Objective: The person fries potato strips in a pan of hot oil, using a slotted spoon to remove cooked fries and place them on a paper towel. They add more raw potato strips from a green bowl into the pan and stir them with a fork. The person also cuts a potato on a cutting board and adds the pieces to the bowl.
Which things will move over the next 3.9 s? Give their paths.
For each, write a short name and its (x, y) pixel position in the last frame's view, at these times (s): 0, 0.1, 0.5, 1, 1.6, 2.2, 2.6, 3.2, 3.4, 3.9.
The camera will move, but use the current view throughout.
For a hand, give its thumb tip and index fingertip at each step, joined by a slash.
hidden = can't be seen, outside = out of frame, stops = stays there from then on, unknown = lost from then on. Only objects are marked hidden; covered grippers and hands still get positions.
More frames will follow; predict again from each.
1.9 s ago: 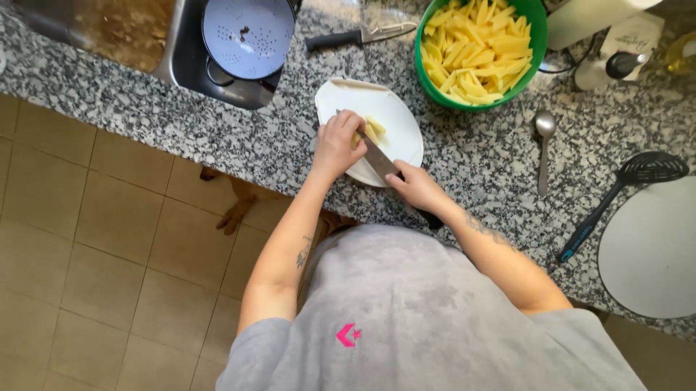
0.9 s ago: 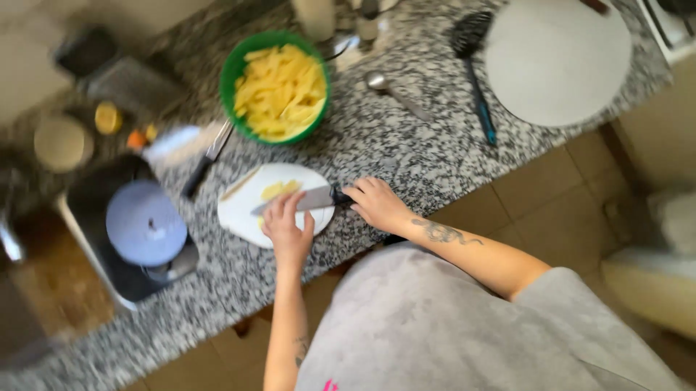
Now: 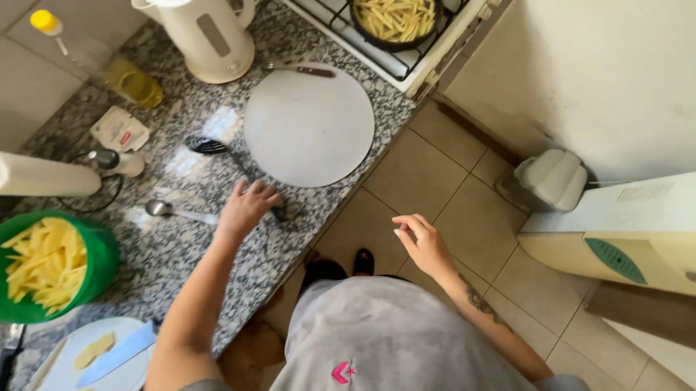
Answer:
black slotted spoon with teal handle: (237, 167) (226, 169) (373, 103) outside outside outside outside outside outside outside
large scoop of fries: (394, 17) (394, 17) (394, 17) (394, 17) (394, 17) (380, 12) (377, 7) (375, 6) (387, 2) outside
left hand: (265, 202)/(275, 201) (263, 196)/(270, 196) (409, 106)/(404, 107) (386, 65)/(384, 60) (391, 88)/(393, 83) (392, 94)/(394, 92) (397, 90)/(398, 91) (398, 98)/(401, 96) stops
right hand: (401, 233)/(394, 222) (409, 217)/(404, 206) (379, 115)/(375, 89) outside outside outside outside outside outside outside

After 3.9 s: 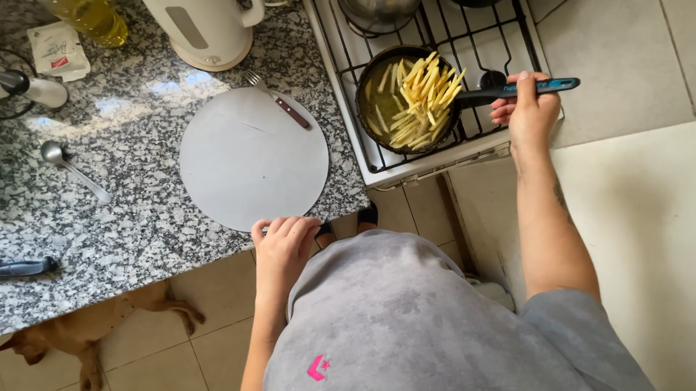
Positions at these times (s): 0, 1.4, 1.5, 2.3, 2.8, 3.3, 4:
black slotted spoon with teal handle: (484, 95) (461, 89) (459, 101) (441, 126) (453, 119) (468, 102) (454, 112)
large scoop of fries: (432, 86) (414, 63) (409, 75) (400, 105) (409, 93) (419, 74) (408, 87)
left hand: (315, 226)/(316, 226) (160, 227)/(161, 225) (158, 226)/(159, 222) (171, 223)/(173, 220) (177, 222)/(178, 218) (178, 220)/(178, 218) (181, 218)/(183, 215)
right hand: (528, 73)/(514, 80) (507, 78)/(492, 86) (496, 95)/(482, 96) (475, 121)/(463, 121) (491, 116)/(476, 115) (506, 100)/(492, 98) (489, 105)/(475, 107)

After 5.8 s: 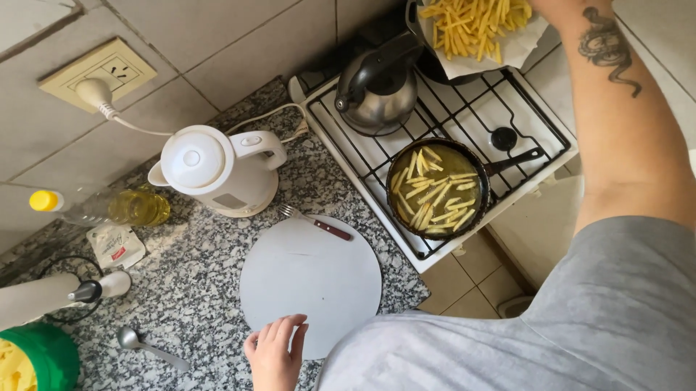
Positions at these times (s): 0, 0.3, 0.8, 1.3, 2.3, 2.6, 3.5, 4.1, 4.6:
black slotted spoon with teal handle: hidden hidden (482, 195) (496, 227) (470, 213) (500, 220) (503, 237) (519, 230) (521, 231)
medium scoop of fries: hidden hidden hidden (424, 213) (427, 191) (449, 196) (452, 216) (462, 205) (463, 203)
left hand: (303, 326)/(303, 322) (302, 340)/(303, 335) (302, 372)/(303, 367) outside/(291, 388) outside/(288, 389) outside/(289, 390) outside outside outside

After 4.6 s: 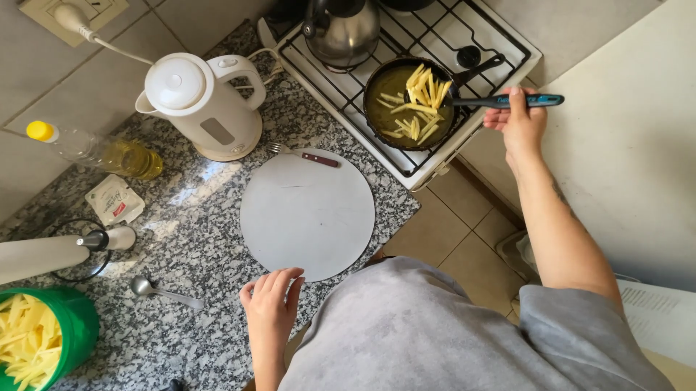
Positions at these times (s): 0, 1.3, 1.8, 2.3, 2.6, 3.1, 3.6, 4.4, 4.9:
black slotted spoon with teal handle: (483, 102) hidden hidden outside (440, 64) (441, 89) (438, 92) (495, 74) (503, 74)
small scoop of fries: hidden hidden (409, 118) (409, 118) (409, 118) (395, 118) (384, 103) (426, 73) (435, 71)
left hand: (300, 278)/(300, 276) (297, 246)/(297, 242) (297, 240)/(297, 236) (304, 247)/(303, 244) (307, 261)/(306, 258) (304, 277)/(303, 273) (301, 282)/(301, 278) (305, 275)/(304, 271) (305, 275)/(304, 271)

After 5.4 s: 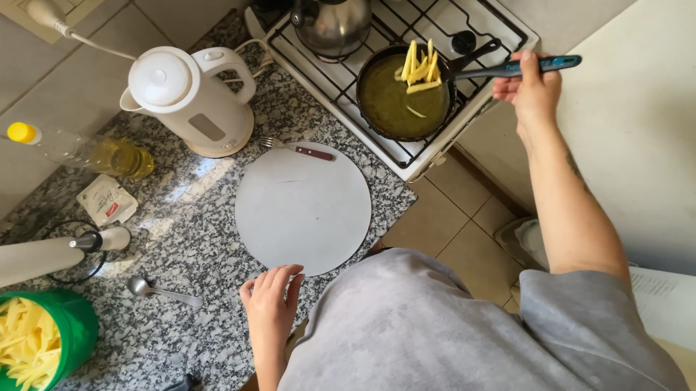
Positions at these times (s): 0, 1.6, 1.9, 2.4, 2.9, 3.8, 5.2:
black slotted spoon with teal handle: (489, 71) hidden hidden (447, 52) (439, 80) (457, 62) hidden
few fries: hidden (422, 95) (422, 95) (422, 95) (392, 96) (399, 50) hidden
left hand: (301, 276)/(300, 272) (292, 237)/(292, 234) (295, 239)/(295, 235) (304, 254)/(304, 251) (306, 276)/(306, 276) (307, 275)/(306, 274) (291, 227)/(290, 223)

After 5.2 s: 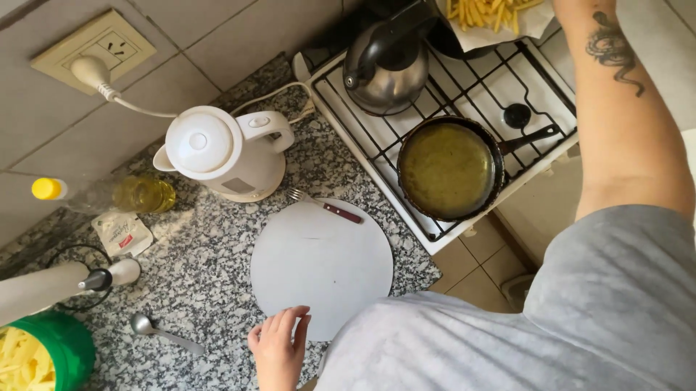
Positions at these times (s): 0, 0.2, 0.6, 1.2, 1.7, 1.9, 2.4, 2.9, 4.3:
black slotted spoon with teal handle: hidden hidden hidden hidden (263, 272) (242, 307) (210, 324) (231, 327) (231, 327)
green bowl of raw potato strips: (40, 354) (40, 354) (40, 354) (40, 354) (40, 354) (40, 354) (40, 354) (30, 353) (341, 281)
left hand: (306, 317)/(306, 312) (305, 319)/(306, 314) (306, 345)/(306, 342) (312, 359)/(306, 356) outside outside outside outside/(52, 386) (317, 337)/(298, 323)

